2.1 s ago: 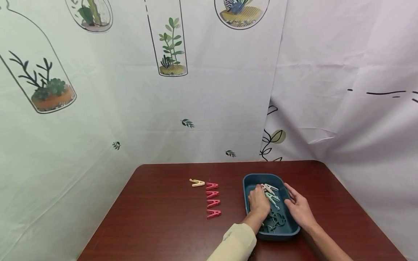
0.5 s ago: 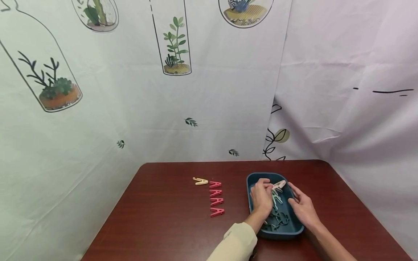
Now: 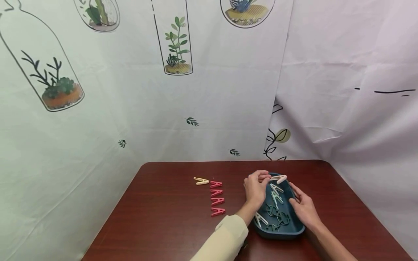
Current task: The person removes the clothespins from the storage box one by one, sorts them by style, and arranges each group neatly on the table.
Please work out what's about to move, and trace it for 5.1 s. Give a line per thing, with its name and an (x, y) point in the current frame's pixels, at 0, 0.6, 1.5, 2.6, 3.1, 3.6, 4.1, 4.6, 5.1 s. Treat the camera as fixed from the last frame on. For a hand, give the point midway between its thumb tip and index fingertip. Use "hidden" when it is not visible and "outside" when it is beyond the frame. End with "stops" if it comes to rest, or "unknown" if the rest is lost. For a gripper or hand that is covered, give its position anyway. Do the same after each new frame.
pale pink clothespin: (280, 179) (262, 170) (213, 166) (203, 185) (203, 187) stops
left hand: (269, 176) (251, 165) (201, 163) (191, 180) (190, 183) (189, 183) (189, 183) (187, 180) (183, 159)

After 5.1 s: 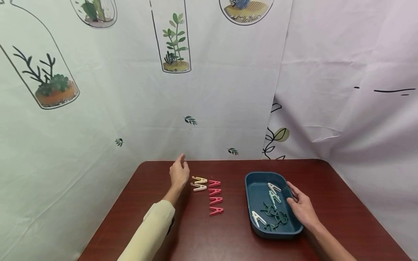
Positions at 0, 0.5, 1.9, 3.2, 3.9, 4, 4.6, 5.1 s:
mint green clothespin: (274, 196) (274, 196) (274, 196) (278, 196) (282, 195) (282, 195) (282, 191) (283, 189)
left hand: (181, 159) (215, 154) (270, 189) (276, 203) (274, 197) (274, 195) (274, 186) (274, 184)

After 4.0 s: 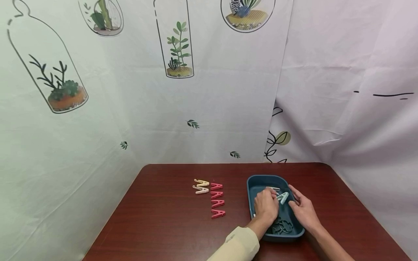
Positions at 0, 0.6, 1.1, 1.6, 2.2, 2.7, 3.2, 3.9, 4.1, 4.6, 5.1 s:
mint green clothespin: (283, 197) (283, 193) (284, 192) (281, 192) (256, 186) (226, 177) (204, 182) (200, 197) stops
left hand: (275, 197) (275, 189) (275, 186) (273, 185) (245, 180) (214, 174) (191, 180) (188, 194) stops

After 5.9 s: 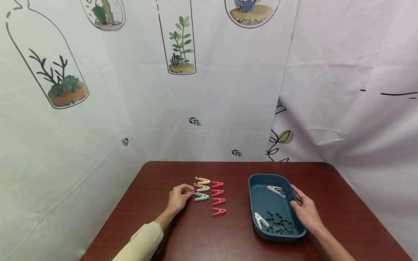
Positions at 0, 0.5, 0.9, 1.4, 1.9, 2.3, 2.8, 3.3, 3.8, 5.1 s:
left hand: (190, 194) (187, 190) (176, 167) (214, 151) (248, 163) (263, 175) (270, 189) (273, 191) (278, 195) (276, 198)

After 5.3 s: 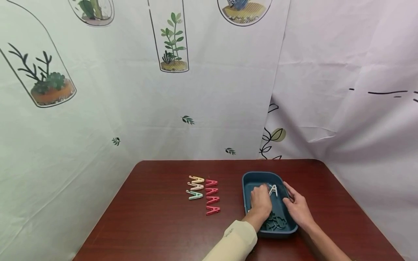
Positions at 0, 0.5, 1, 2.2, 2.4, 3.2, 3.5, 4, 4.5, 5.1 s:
light gray clothespin: (273, 190) (274, 190) (275, 191) (258, 191) (253, 189) (220, 182) (207, 186) (199, 197) (198, 203) (195, 205)
left hand: (268, 196) (265, 194) (266, 188) (251, 184) (244, 181) (207, 179) (193, 184) (185, 194) (185, 200) (182, 202)

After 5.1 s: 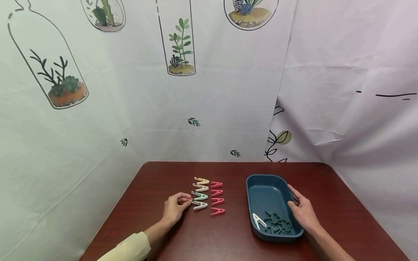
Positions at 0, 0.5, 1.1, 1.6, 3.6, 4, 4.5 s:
left hand: (188, 203) (186, 203) (183, 201) (172, 181) unknown

